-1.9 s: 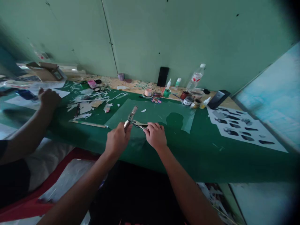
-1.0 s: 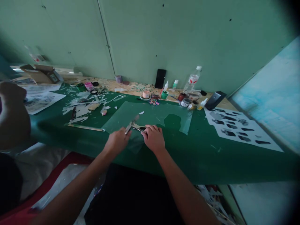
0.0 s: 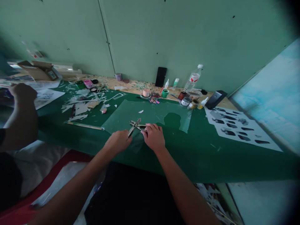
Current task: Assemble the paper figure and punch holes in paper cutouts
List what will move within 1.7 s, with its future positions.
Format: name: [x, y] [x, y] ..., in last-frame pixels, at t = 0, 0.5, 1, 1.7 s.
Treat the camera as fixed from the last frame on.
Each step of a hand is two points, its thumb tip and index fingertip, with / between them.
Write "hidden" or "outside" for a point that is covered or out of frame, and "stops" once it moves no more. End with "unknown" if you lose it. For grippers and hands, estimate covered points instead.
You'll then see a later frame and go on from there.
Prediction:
silver pliers with curved handles: [133, 128] [121, 123] [116, 121] [116, 121]
shiny metal hole punch: [141, 128] [139, 128] [134, 127] [135, 123]
left hand: [130, 138]/[127, 140] [125, 128]/[120, 134] [132, 129]/[134, 124] [135, 120]/[138, 125]
right hand: [143, 131]/[144, 130] [147, 128]/[145, 130] [149, 124]/[143, 128] [138, 125]/[140, 133]

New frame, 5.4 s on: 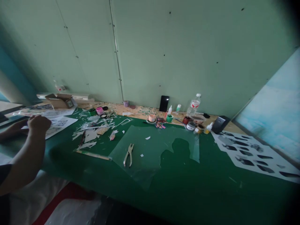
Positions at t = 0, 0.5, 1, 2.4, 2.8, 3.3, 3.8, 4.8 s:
shiny metal hole punch: hidden hidden [154, 169] hidden [145, 122] [160, 125] [164, 127] [163, 127]
colorful paper figure with white back: [160, 126] [160, 126] [160, 126] [160, 123] [161, 123] [172, 115] [172, 114] [168, 114]
left hand: [72, 109]/[68, 131] [126, 193]/[130, 224] [158, 180]/[160, 180] unknown

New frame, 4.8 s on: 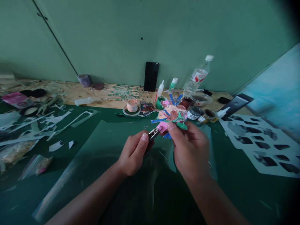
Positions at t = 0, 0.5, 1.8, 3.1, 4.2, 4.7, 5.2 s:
shiny metal hole punch: [152, 134] [152, 134] [150, 134] [151, 134] [150, 142] [151, 140] [151, 137]
colorful paper figure with white back: [170, 115] [169, 116] [170, 116] [170, 116] [162, 118] [164, 118] [166, 119]
left hand: [147, 135]/[150, 149] [146, 135]/[148, 150] [145, 135]/[146, 148] [145, 131]/[146, 149] [150, 144]/[151, 148] unknown
right hand: [169, 123]/[168, 130] [168, 125]/[167, 124] [167, 125]/[166, 125] [167, 124]/[165, 125] [131, 153]/[134, 139] unknown

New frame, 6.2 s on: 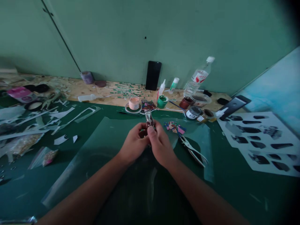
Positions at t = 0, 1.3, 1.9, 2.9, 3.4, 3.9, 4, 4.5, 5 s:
shiny metal hole punch: [150, 122] [150, 133] [153, 128] [152, 131] [154, 131] [156, 132] stops
colorful paper figure with white back: [175, 128] [138, 121] [131, 111] [132, 114] stops
left hand: [157, 134]/[153, 129] [147, 125]/[145, 123] [140, 118]/[138, 117] [141, 122]/[138, 121] [142, 121]/[139, 122] stops
right hand: [149, 126]/[145, 123] [148, 136]/[147, 132] [146, 133]/[151, 138] [148, 134]/[155, 144] [148, 134]/[157, 142] [150, 137]/[156, 143] stops

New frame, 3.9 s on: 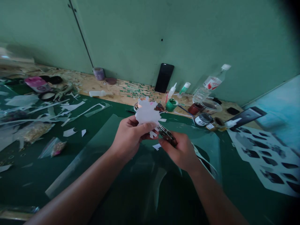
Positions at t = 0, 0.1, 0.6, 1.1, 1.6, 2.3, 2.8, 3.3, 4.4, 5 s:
shiny metal hole punch: [167, 135] [166, 135] [167, 135] [168, 136] [168, 136] [166, 136] [166, 136] [166, 136] [166, 136] [161, 139]
left hand: [157, 123]/[155, 124] [158, 124]/[155, 123] [158, 124]/[155, 124] [157, 124]/[154, 123] [157, 124]/[155, 123] [158, 125]/[154, 126] [158, 126]/[155, 126] [159, 125]/[155, 126] [160, 126]/[156, 127] [173, 148]/[178, 143]
right hand: [160, 140]/[166, 147] [160, 140]/[167, 147] [160, 140]/[165, 147] [161, 140]/[168, 148] [160, 141]/[165, 148] [161, 141]/[170, 149] [162, 141]/[167, 148] [163, 143]/[172, 149] [163, 142]/[173, 150] [151, 149]/[157, 153]

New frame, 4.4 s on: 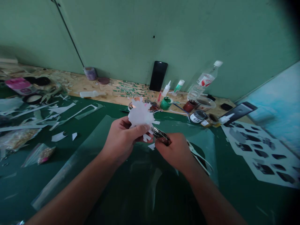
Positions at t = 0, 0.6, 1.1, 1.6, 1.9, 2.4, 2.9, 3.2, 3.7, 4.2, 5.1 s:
shiny metal hole punch: [160, 136] [155, 139] [160, 136] [160, 138] [160, 135] [160, 135] [158, 133] [151, 134] [144, 130] [147, 131] [152, 126]
colorful paper figure with white back: [141, 116] [143, 119] [154, 112] [155, 113] [154, 113] [151, 111] [148, 110] [140, 112] [138, 108] [145, 108] [137, 104]
left hand: [153, 126]/[149, 127] [166, 148]/[172, 142] [162, 144]/[169, 147] [162, 141]/[168, 149] [162, 142]/[169, 146] [163, 142]/[169, 145] [161, 135]/[168, 138] [164, 138]/[165, 141] [157, 136]/[157, 141] [158, 135]/[156, 137] [140, 113]/[139, 117]
right hand: [158, 142]/[168, 149] [145, 150]/[152, 154] [149, 142]/[159, 156] [143, 140]/[156, 156] [146, 136]/[155, 151] [145, 136]/[152, 149] [147, 140]/[143, 142] [148, 142]/[140, 139] unknown

